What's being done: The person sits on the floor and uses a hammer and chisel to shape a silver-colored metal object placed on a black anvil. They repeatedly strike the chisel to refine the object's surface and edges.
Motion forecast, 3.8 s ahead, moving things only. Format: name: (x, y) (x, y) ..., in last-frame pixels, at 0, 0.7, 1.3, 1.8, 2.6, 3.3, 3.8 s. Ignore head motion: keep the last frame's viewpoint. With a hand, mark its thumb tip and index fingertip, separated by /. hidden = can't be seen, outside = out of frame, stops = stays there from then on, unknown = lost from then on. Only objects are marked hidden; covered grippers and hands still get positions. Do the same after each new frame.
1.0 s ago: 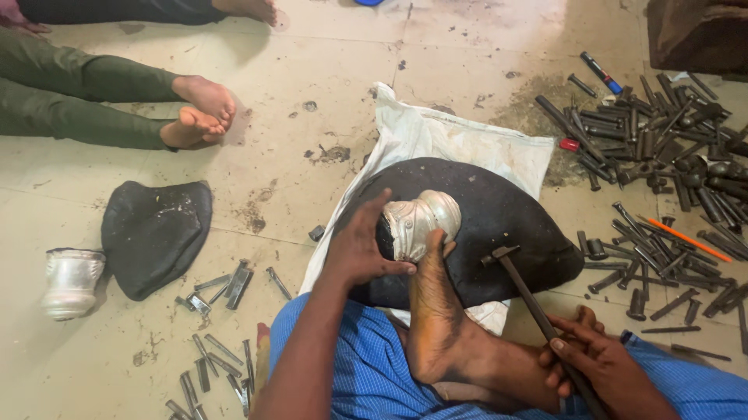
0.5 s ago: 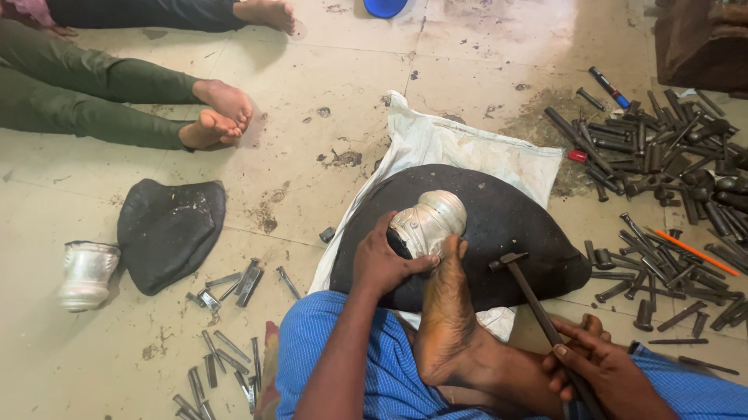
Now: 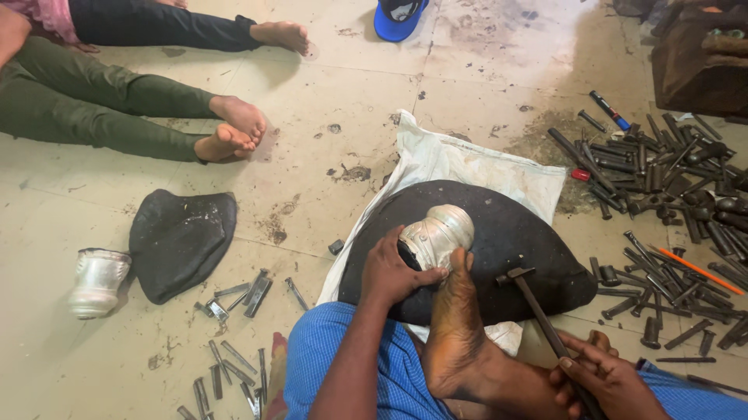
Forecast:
dark-handled hammer: (549, 333) (549, 335) (541, 316) (536, 308) (550, 308) (559, 169) (474, 257)
small steel chisel: (216, 380) (216, 380) (216, 380) (282, 323) (400, 219) (415, 224) (421, 227)
left hand: (446, 274)/(397, 227) (440, 259)/(388, 245) (296, 296)/(284, 290) (208, 367)/(190, 349) (408, 223)/(413, 214) (415, 227)/(423, 222) (416, 234)/(423, 228)
right hand: (563, 357)/(556, 336) (548, 345)/(544, 329) (525, 337)/(522, 329) (502, 324)/(503, 318) (557, 353)/(560, 318) (571, 278)/(589, 219) (504, 312)/(497, 265)

